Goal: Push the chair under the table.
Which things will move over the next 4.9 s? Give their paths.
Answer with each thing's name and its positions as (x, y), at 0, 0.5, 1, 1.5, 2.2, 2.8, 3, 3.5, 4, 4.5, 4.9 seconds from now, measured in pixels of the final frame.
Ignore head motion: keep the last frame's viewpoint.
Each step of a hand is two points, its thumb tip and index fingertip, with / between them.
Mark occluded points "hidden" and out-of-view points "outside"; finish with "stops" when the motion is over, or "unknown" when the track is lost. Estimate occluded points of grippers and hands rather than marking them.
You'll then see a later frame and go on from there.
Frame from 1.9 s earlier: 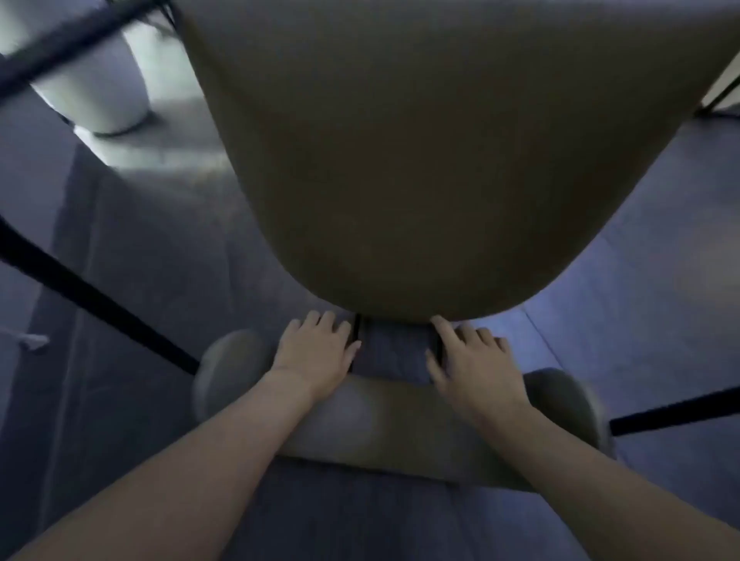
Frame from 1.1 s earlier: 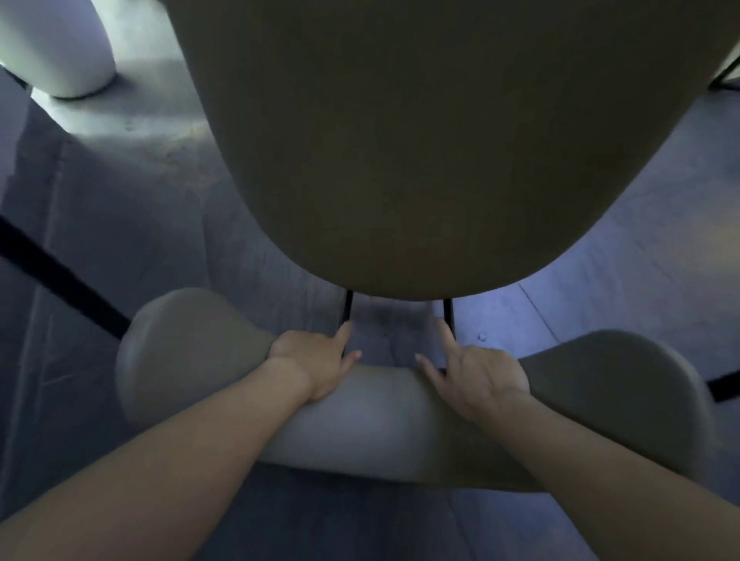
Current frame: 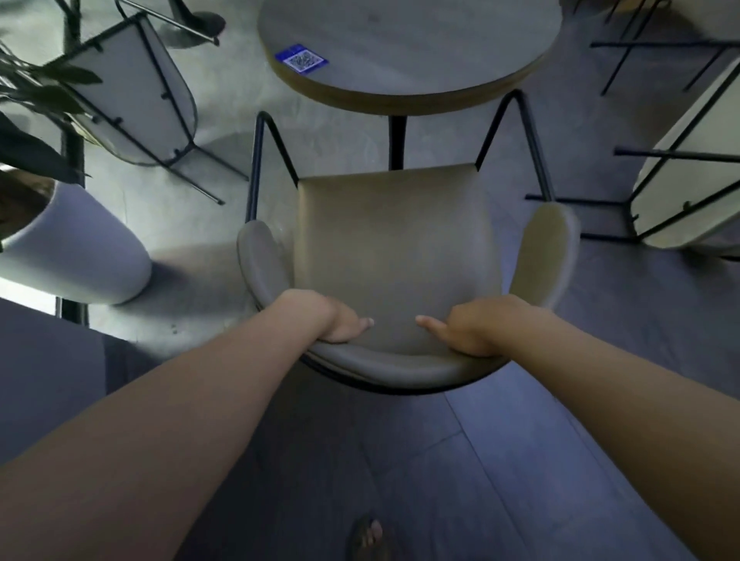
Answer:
beige padded armchair with black frame: (395, 266) (416, 257) stops
left hand: (371, 316)/(343, 319) (381, 242)/(372, 245) (448, 99)/(430, 123) unknown
right hand: (420, 314)/(453, 326) (408, 252)/(414, 234) (505, 102)/(511, 109) unknown

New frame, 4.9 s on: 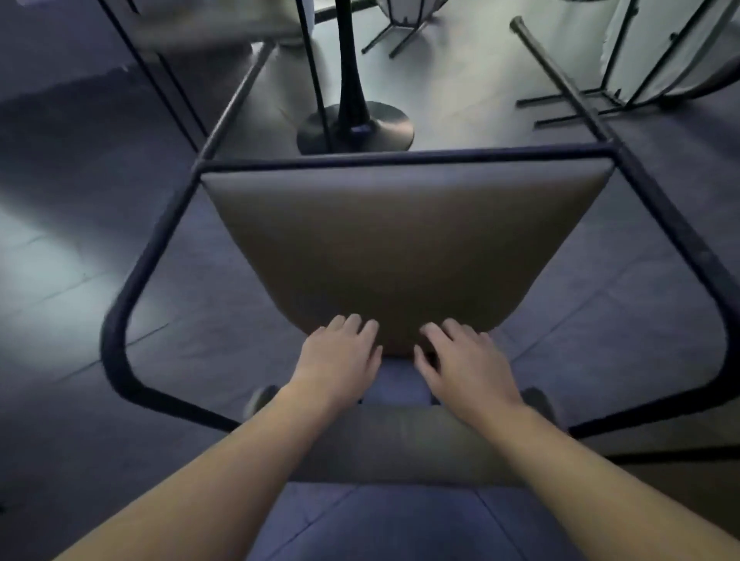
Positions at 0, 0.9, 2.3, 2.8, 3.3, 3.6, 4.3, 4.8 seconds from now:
beige padded armchair with black frame: (405, 283) (397, 290) (379, 66) stops
left hand: (380, 346)/(370, 333) (374, 398)/(359, 390) outside outside unknown
right hand: (420, 350)/(428, 341) (416, 393)/(432, 374) outside outside unknown

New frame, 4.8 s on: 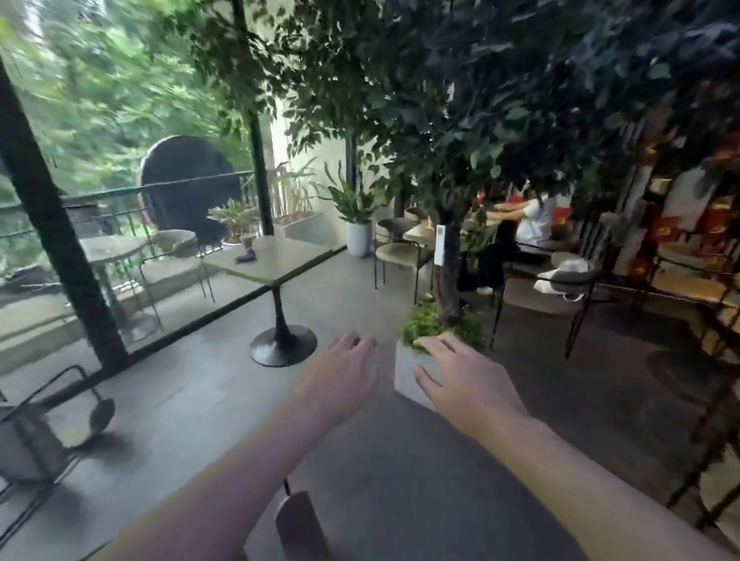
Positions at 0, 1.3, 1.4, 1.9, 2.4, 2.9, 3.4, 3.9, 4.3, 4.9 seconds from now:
beige padded armchair with black frame: (295, 530) (295, 530) (295, 530) (295, 530) (295, 530) outside outside outside outside outside
left hand: (377, 362)/(376, 338) (269, 358)/(246, 361) (265, 381)/(246, 387) (277, 517)/(268, 530) outside outside (312, 559)/outside outside outside outside
right hand: (414, 357)/(415, 334) (268, 336)/(249, 339) (263, 361)/(245, 366) (273, 508)/(260, 518) outside outside (301, 539)/(283, 552) outside outside outside

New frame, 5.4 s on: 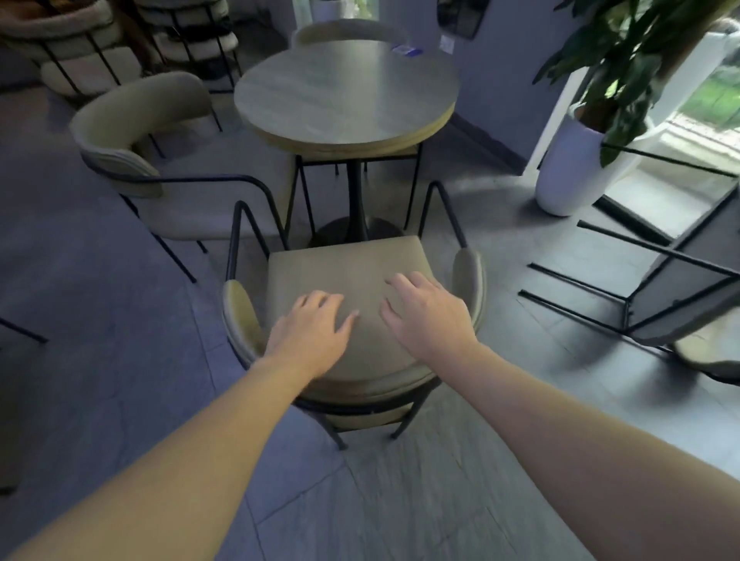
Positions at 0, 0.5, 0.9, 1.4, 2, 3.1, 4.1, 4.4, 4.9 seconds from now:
beige padded armchair with black frame: (688, 283) (688, 283) (688, 283) (688, 283) (688, 283) (688, 283) (688, 283) (649, 295) (690, 275)
left hand: (355, 313)/(344, 299) outside/(628, 22) outside unknown
right hand: (381, 300)/(390, 286) outside unknown

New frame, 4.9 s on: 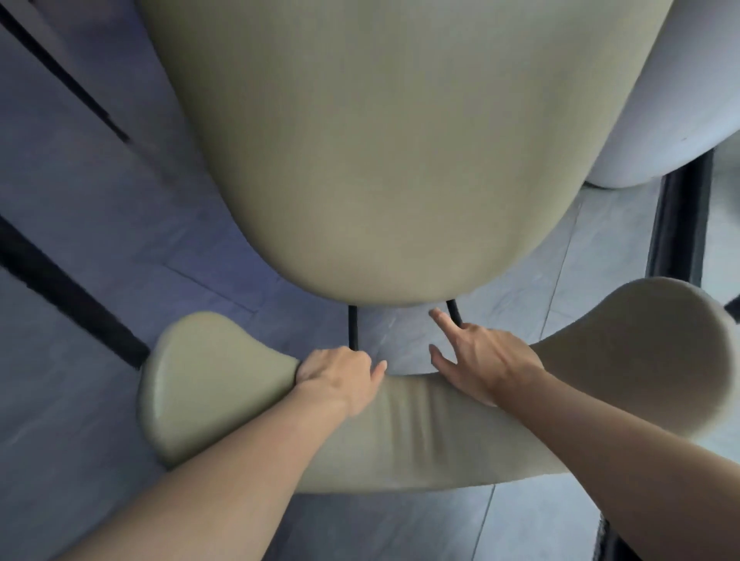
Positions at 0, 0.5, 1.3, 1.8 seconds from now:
beige padded armchair with black frame: (399, 214) outside outside outside
left hand: (384, 358)/(361, 375) (330, 14)/(292, 64) outside outside
right hand: (430, 345)/(433, 310) (421, 42)/(426, 53) outside outside

